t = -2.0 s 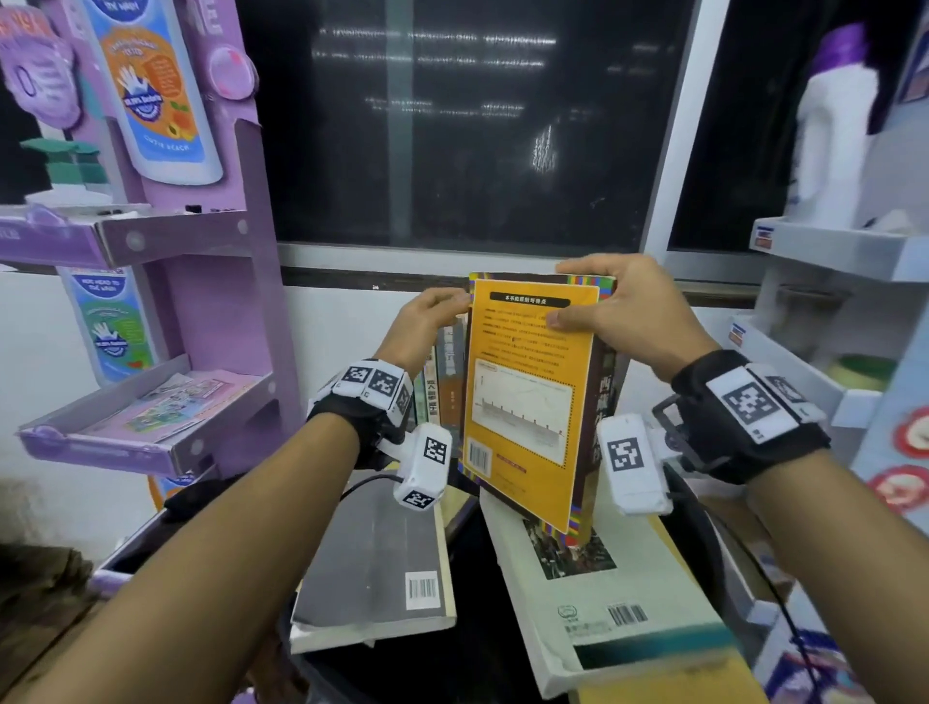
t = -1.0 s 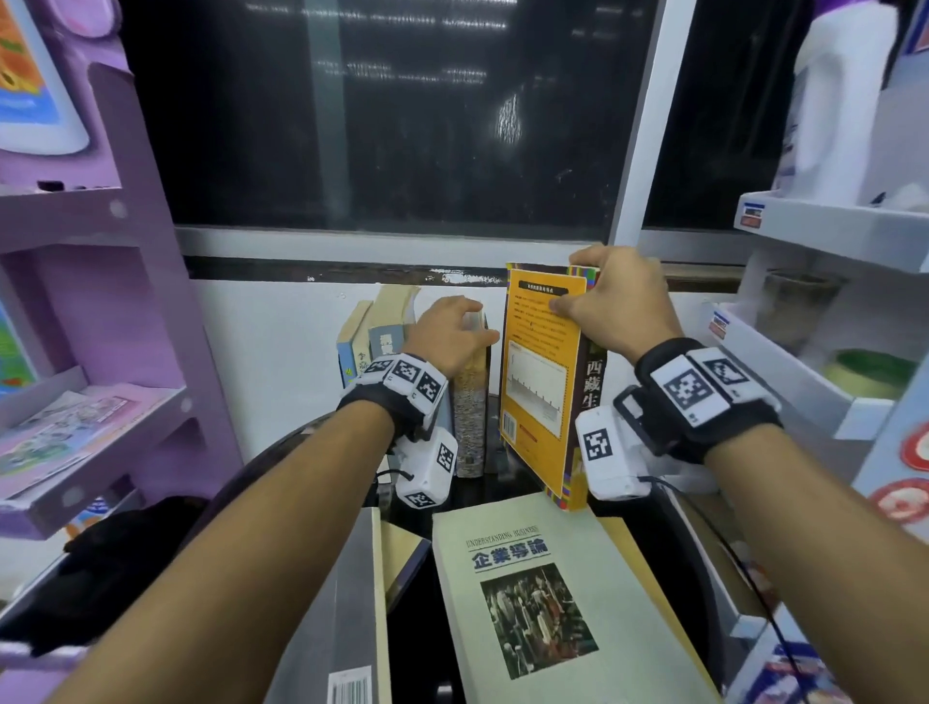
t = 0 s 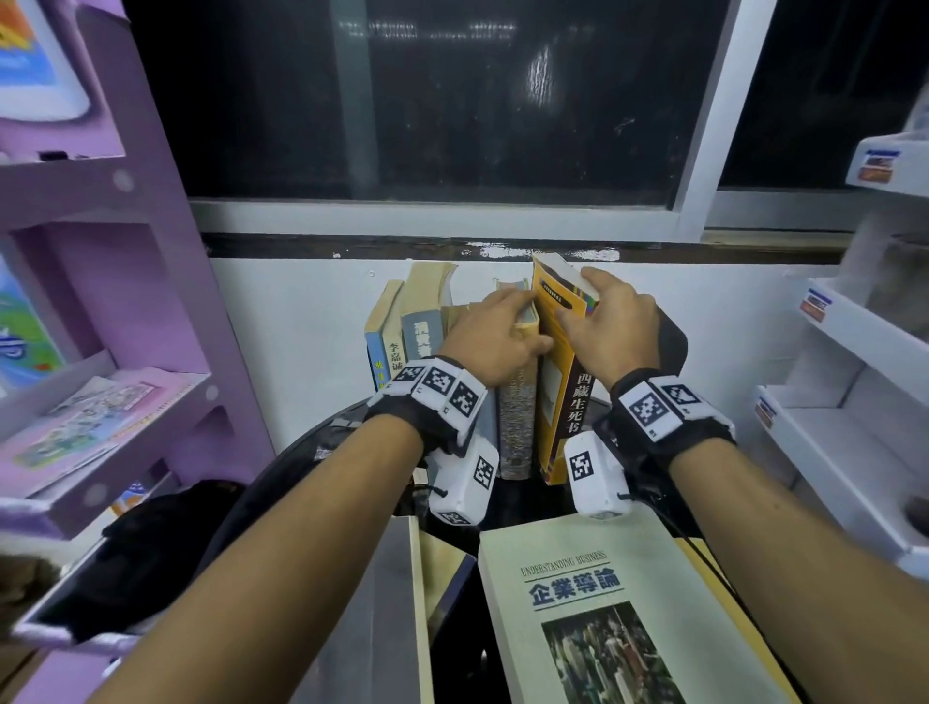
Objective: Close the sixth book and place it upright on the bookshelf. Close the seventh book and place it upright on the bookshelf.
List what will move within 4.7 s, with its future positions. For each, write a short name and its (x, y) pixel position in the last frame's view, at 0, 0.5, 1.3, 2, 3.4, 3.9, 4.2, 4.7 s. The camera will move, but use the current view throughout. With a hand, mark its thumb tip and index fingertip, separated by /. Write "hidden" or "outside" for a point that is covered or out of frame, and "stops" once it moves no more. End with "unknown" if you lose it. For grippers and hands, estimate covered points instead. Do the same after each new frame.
orange book with dark spine: (560, 375) (554, 385) (548, 383) (555, 388) (564, 408) stops
pale green business textbook: (617, 624) (617, 624) (617, 624) (617, 624) (611, 603) (609, 603) stops
left hand: (550, 336)/(530, 286) (556, 371)/(534, 286) (549, 363)/(533, 290) (552, 371)/(530, 301) (566, 568)/(516, 518) (561, 586)/(504, 560) (558, 577)/(496, 551) (587, 602)/(510, 510)
right hand: (562, 303)/(573, 280) (547, 293)/(553, 277) (548, 291)/(554, 272) (546, 321)/(553, 282) (639, 566)/(661, 524) (639, 612)/(660, 557) (657, 655)/(655, 592) (648, 651)/(654, 589)

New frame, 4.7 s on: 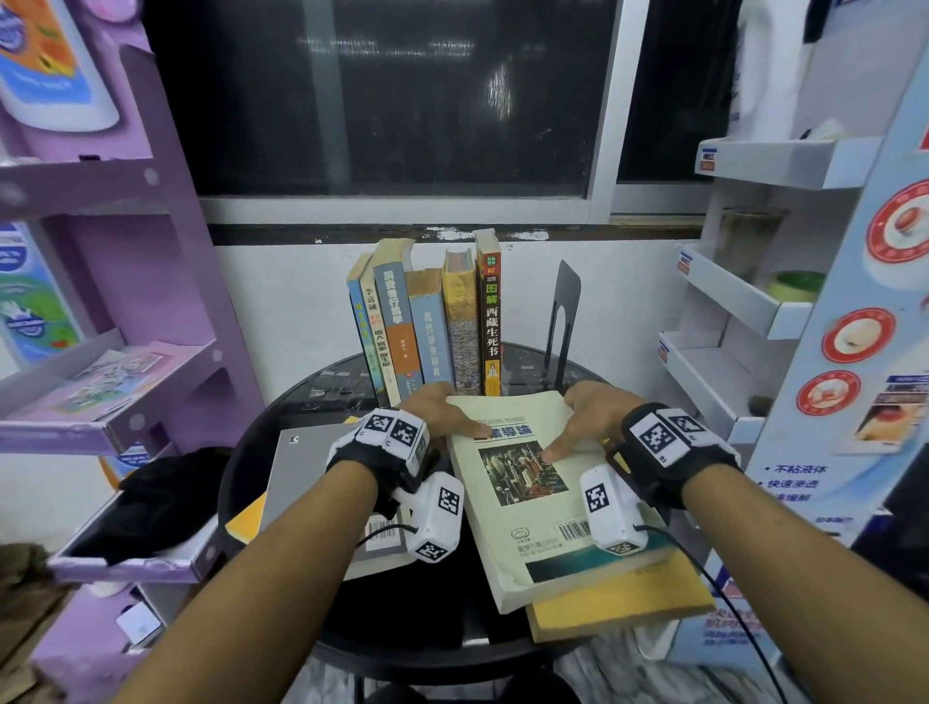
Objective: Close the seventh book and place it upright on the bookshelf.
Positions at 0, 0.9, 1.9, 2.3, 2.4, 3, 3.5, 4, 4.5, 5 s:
pale green business textbook: (540, 494) (544, 399) (528, 383) (526, 385) (525, 386) (558, 365) (573, 323) (537, 300) (512, 309) (513, 321)
left hand: (505, 432)/(461, 406) (508, 322)/(483, 305) (477, 266)/(481, 273) (484, 262)/(489, 274) (485, 261)/(488, 273) (486, 239)/(488, 237) (502, 241)/(490, 229) (493, 246)/(481, 230) (491, 248)/(486, 237) (494, 252)/(490, 241)
right hand: (544, 460)/(554, 435) (573, 368)/(577, 350) (557, 321)/(552, 287) (547, 324)/(535, 273) (545, 320)/(534, 273) (577, 284)/(575, 248) (585, 248)/(589, 219) (539, 242)/(552, 220) (499, 251)/(513, 235) (502, 281)/(513, 243)

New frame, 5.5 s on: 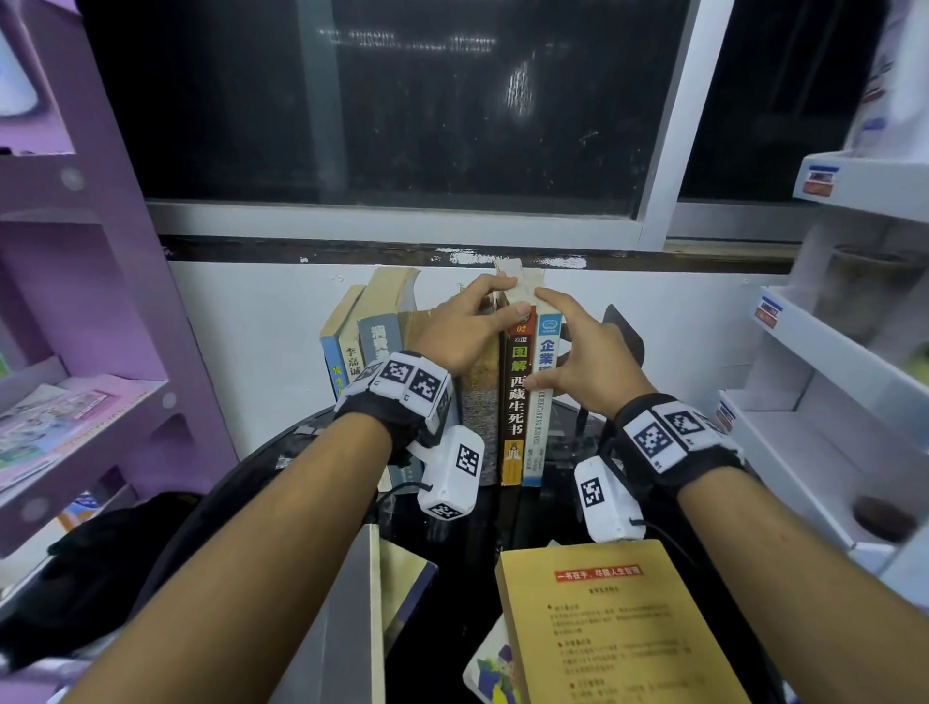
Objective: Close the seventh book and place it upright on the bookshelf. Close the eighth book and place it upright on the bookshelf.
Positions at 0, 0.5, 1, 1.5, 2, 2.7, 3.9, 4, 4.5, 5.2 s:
pale green business textbook: (541, 392) (539, 394) (535, 398) (539, 399) (546, 414) (514, 469) stops
gray book with barcode: (341, 627) (341, 627) (341, 627) (341, 627) (341, 627) (341, 627) (331, 613) (332, 612) (323, 612) (336, 550)
left hand: (528, 303)/(520, 285) (524, 305)/(517, 286) (519, 310)/(513, 287) (525, 309)/(518, 284) (517, 335)/(514, 297) (408, 437)/(405, 401) (266, 600)/(240, 539) (264, 605)/(242, 537) (248, 618)/(221, 525) (248, 539)/(238, 510)
right hand: (525, 383)/(538, 291) (526, 391)/(535, 292) (523, 392)/(537, 294) (525, 392)/(547, 292) (526, 384)/(548, 304) (447, 480)/(472, 407) (308, 664)/(354, 587) (309, 671)/(356, 582) (300, 672)/(352, 573) (316, 605)/(363, 480)

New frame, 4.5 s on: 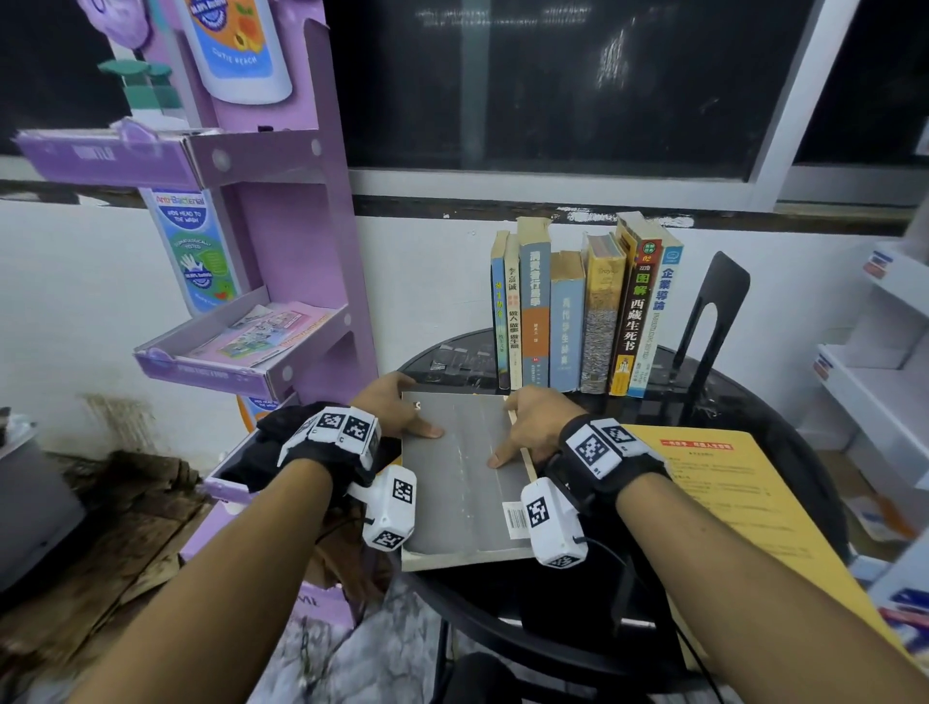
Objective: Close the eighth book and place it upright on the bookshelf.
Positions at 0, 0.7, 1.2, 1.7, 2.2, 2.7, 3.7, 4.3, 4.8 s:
gray book with barcode: (462, 476) (476, 429) (477, 366) (472, 374) (463, 386) (482, 379) (683, 372) (704, 346) (679, 326)
left hand: (446, 435)/(414, 388) (456, 378)/(445, 363) (459, 318)/(447, 295) (464, 301)/(440, 292) (453, 304)/(447, 292) (475, 290)/(472, 279) (654, 247)/(640, 226) (694, 244)/(683, 218) (672, 255)/(669, 240)
right hand: (485, 465)/(507, 424) (498, 423)/(521, 358) (509, 330)/(538, 274) (504, 338)/(529, 292) (478, 345)/(465, 289) (506, 331)/(497, 273) (744, 298)/(737, 253) (760, 274)/(763, 232) (711, 263)/(714, 232)

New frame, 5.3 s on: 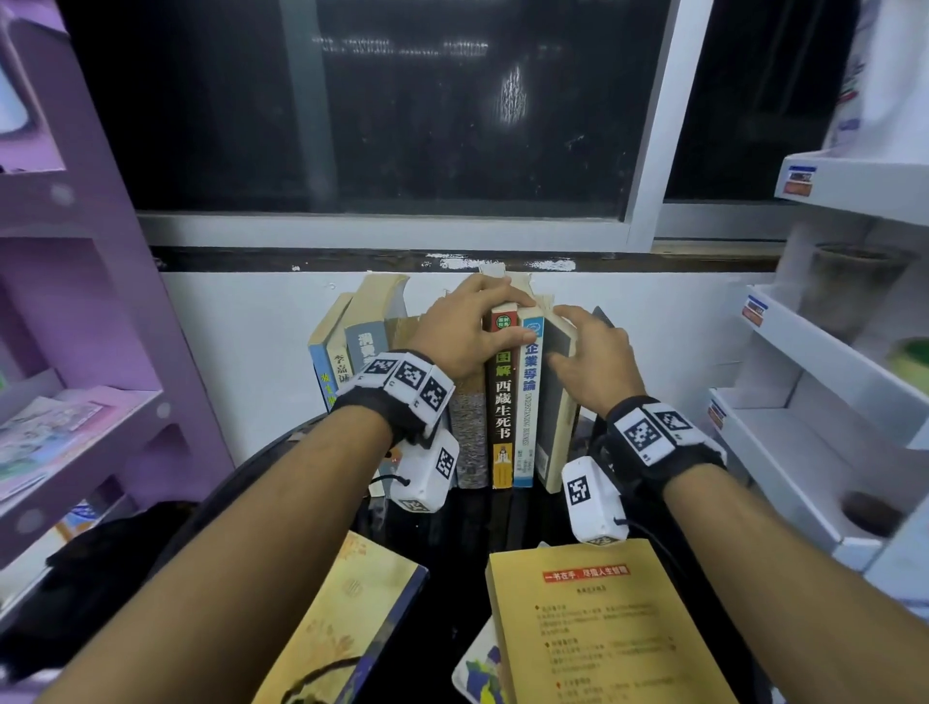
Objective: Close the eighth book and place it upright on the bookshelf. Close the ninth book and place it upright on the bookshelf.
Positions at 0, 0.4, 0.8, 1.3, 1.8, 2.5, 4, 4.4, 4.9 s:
gray book with barcode: (557, 404) (552, 415) (548, 410) (536, 410) (540, 425) (572, 447) hidden hidden hidden
mustard yellow book with red banner: (602, 627) (602, 627) (602, 627) (602, 627) (602, 627) (602, 627) (620, 644) stops
left hand: (532, 330)/(530, 302) (531, 328)/(528, 301) (529, 328)/(527, 300) (528, 327)/(527, 301) (528, 328)/(528, 301) (526, 331)/(525, 292) (553, 582)/(509, 526) (549, 614)/(505, 563) (551, 609)/(521, 535)
right hand: (545, 348)/(554, 305) (540, 407)/(541, 312) (534, 404)/(532, 314) (532, 404)/(532, 314) (531, 403)/(539, 307) (528, 390)/(544, 311) (603, 605)/(642, 531) (632, 661)/(643, 577) (634, 670)/(646, 568)

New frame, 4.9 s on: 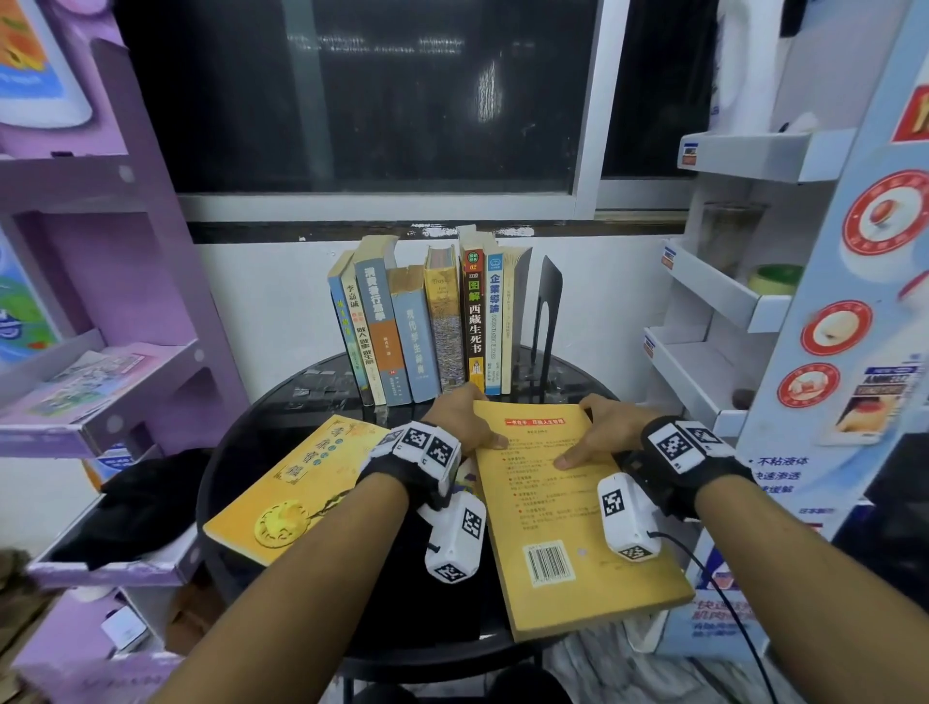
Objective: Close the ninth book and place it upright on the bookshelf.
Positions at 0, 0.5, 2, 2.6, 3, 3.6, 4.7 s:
mustard yellow book with red banner: (569, 515) (554, 439) (522, 376) (570, 341) (558, 312) (535, 302) (520, 313)
left hand: (506, 443)/(487, 406) (493, 372)/(476, 355) (468, 257)/(470, 262) (503, 241)/(496, 225) (522, 255)/(513, 231) (509, 283)/(509, 263) (509, 281)/(506, 263)
right hand: (558, 469)/(573, 422) (556, 385)/(582, 316) (530, 304)/(522, 252) (575, 267)/(580, 218) (565, 251)/(573, 207) (531, 255)/(544, 218) (510, 304)/(514, 233)

